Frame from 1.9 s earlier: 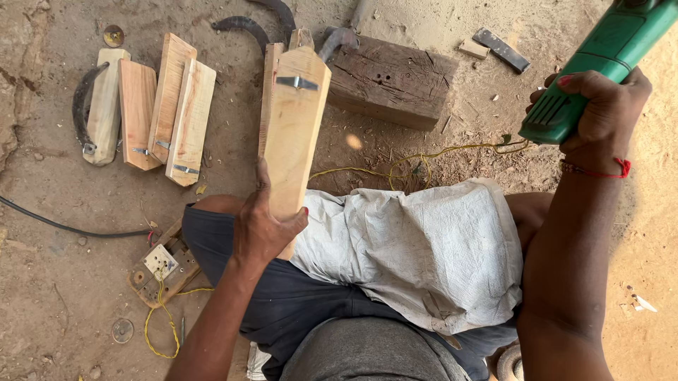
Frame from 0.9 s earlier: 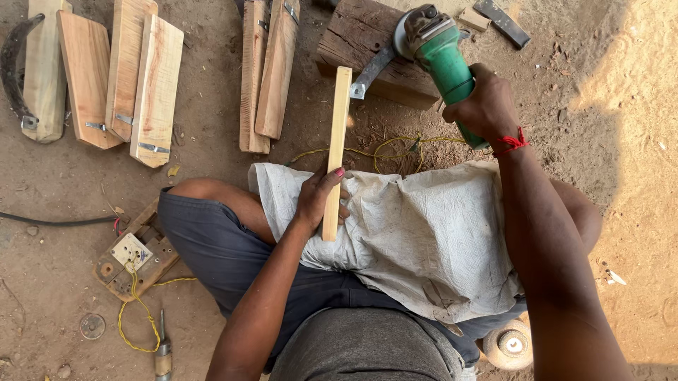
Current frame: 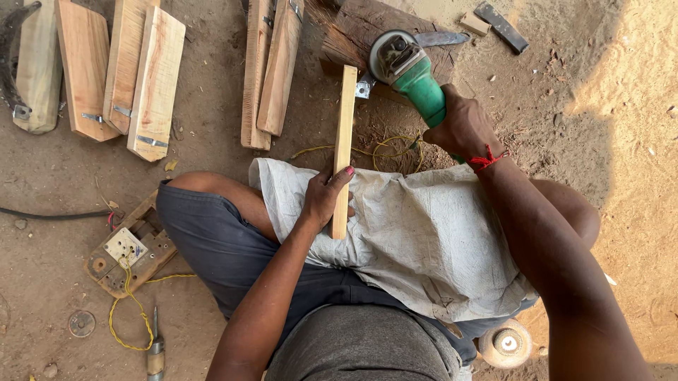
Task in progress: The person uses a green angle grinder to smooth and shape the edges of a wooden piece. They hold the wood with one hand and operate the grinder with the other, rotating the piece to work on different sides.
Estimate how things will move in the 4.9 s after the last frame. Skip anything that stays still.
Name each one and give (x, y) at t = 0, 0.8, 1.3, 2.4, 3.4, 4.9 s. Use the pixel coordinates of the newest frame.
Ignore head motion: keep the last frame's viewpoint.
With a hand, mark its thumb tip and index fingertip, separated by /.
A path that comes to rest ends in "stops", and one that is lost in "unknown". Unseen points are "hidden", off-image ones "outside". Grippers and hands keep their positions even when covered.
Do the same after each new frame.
green angle grinder: (418, 87) (421, 79) (417, 80) (413, 92) (421, 69) (420, 80)
left hand: (350, 170)/(350, 165) (348, 170)/(348, 164) (382, 216)/(383, 204) (420, 346)/(442, 313) (358, 172)/(330, 115) (362, 169)/(331, 116)
right hand: (429, 134)/(439, 97) (428, 132)/(440, 97) (427, 127)/(439, 93) (422, 132)/(435, 93) (430, 119)/(436, 82) (430, 128)/(443, 94)

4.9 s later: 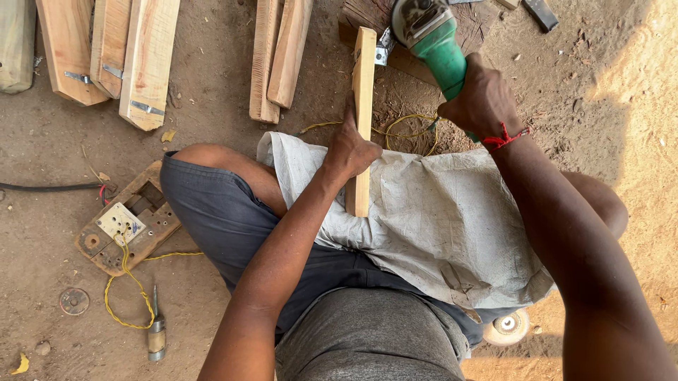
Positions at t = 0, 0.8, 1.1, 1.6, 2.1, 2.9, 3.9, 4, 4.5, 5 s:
green angle grinder: (442, 55) (437, 38) (435, 42) (449, 45) (426, 59) (451, 45) (442, 43) (446, 42) (434, 53) (482, 30)
wooden board with curved blade: (362, 120) (360, 121) (360, 122) (358, 119) (352, 121) (358, 133) (365, 130) (365, 130) (364, 129) (352, 140)
left hand: (374, 149)/(344, 90) (370, 149)/(342, 95) (371, 147)/(341, 95) (369, 145)/(340, 92) (362, 146)/(336, 93) (372, 158)/(343, 103) (380, 156)/(345, 105) (379, 156)/(345, 107) (379, 153)/(345, 106) (372, 157)/(345, 132)
right hand: (448, 108)/(465, 72) (443, 88)/(459, 54) (448, 88)/(464, 54) (450, 103)/(467, 71) (442, 101)/(455, 70) (446, 101)/(469, 69) (455, 94)/(474, 63) (453, 100)/(473, 68) (448, 100)/(466, 68) (462, 85)/(489, 60)

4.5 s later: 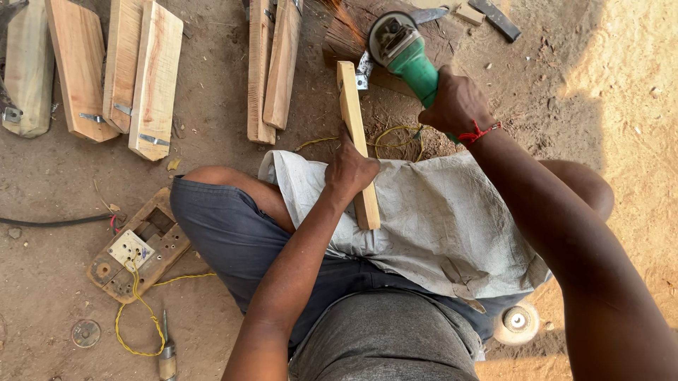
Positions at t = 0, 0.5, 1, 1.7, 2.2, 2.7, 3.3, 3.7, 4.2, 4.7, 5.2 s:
green angle grinder: (413, 70) (453, 45) (422, 46) (415, 47) (412, 58) (415, 54) (418, 53) (421, 54) (431, 45) (414, 45) (425, 55)
wooden board with curved blade: (356, 143) (344, 153) (350, 147) stops
left hand: (372, 164)/(336, 124) (366, 168)/(339, 148) (427, 101)/(415, 97) (442, 57)/(439, 60) (435, 66)/(432, 67) (439, 69)/(436, 71) (442, 68)/(438, 70) (444, 68)/(442, 71) (450, 61)/(449, 65) (445, 55)/(445, 55) (454, 68)/(453, 66)
right hand: (431, 110)/(443, 80) (441, 95)/(463, 71) (419, 97)/(439, 70) (420, 109)/(435, 56) (541, 58)/outside outside (667, 53)/(662, 29) (486, 91)/(505, 42) (427, 103)/(449, 40) (418, 96)/(430, 49) (426, 101)/(441, 73)

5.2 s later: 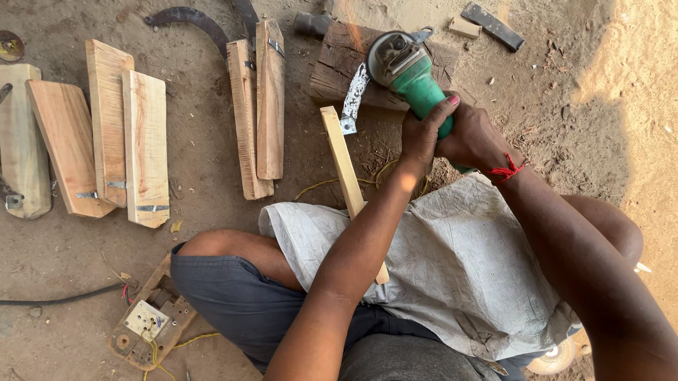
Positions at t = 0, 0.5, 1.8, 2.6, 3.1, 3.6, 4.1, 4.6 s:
green angle grinder: (418, 89) (420, 85) (449, 70) (430, 76) (429, 73) (436, 76) (447, 69) (454, 64)
left hand: (451, 101)/(451, 94) (450, 99)/(454, 93) (470, 91)/(473, 89) (459, 91)/(462, 85) (452, 94)/(453, 87) (458, 92)/(460, 87) (462, 87)/(467, 83) (464, 78)/(474, 76)
right hand: (425, 138)/(438, 104) (425, 138)/(442, 101) (436, 125)/(465, 90) (439, 123)/(458, 90) (433, 120)/(453, 94) (440, 125)/(461, 93) (446, 116)/(469, 86) (448, 107)/(473, 74)

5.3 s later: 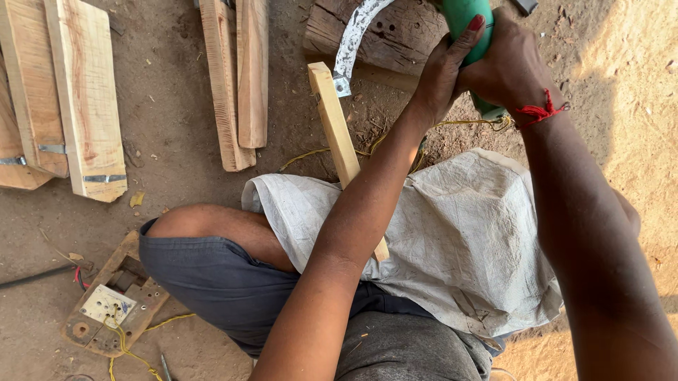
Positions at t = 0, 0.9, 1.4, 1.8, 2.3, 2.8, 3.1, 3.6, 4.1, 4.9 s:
green angle grinder: (466, 17) (436, 13) (424, 17) (433, 20) (452, 12) (442, 25) (451, 16) (435, 19) (404, 35) (431, 28)
left hand: (473, 27)/(483, 23) (465, 31)/(465, 25) (455, 38)/(451, 28) (465, 33)/(463, 25) (473, 38)/(474, 32) (469, 40)/(470, 32) (470, 34)/(472, 26) (467, 33)/(463, 21) (444, 38)/(438, 26) (460, 46)/(460, 37)
right hand: (452, 71)/(481, 28) (439, 77)/(462, 38) (434, 79)/(451, 47) (438, 81)/(461, 44) (442, 76)/(472, 41) (438, 85)/(469, 49) (441, 77)/(471, 39) (436, 80)/(457, 39) (432, 89)/(442, 51) (443, 85)/(465, 53)

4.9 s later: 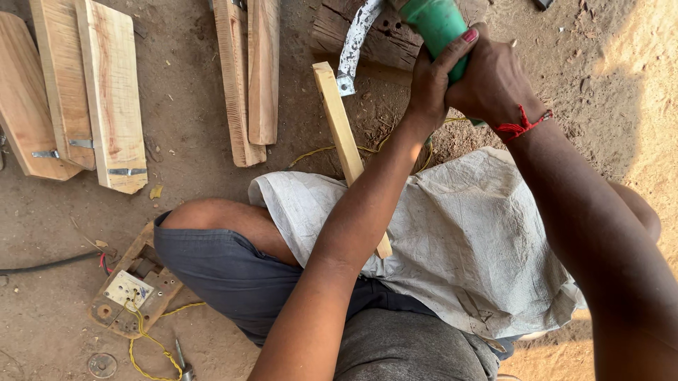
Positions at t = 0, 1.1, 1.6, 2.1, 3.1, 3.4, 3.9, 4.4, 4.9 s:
green angle grinder: (439, 24) (467, 22) (477, 26) (449, 38) (431, 54) (426, 35) (426, 42) (415, 34) (414, 26)
left hand: (467, 42)/(469, 33) (496, 35)/(496, 33) (502, 44)/(504, 43) (488, 47)/(490, 44) (472, 58)/(456, 48) (465, 44)/(462, 40) (465, 40)/(460, 33) (447, 37)/(439, 26) (441, 28)/(440, 14)
right hand: (451, 82)/(474, 49) (454, 77)/(481, 48) (465, 81)/(494, 49) (456, 98)/(477, 60) (463, 103)/(465, 60) (449, 91)/(461, 52) (448, 92)/(466, 47) (440, 86)/(452, 40) (440, 81)/(449, 39)

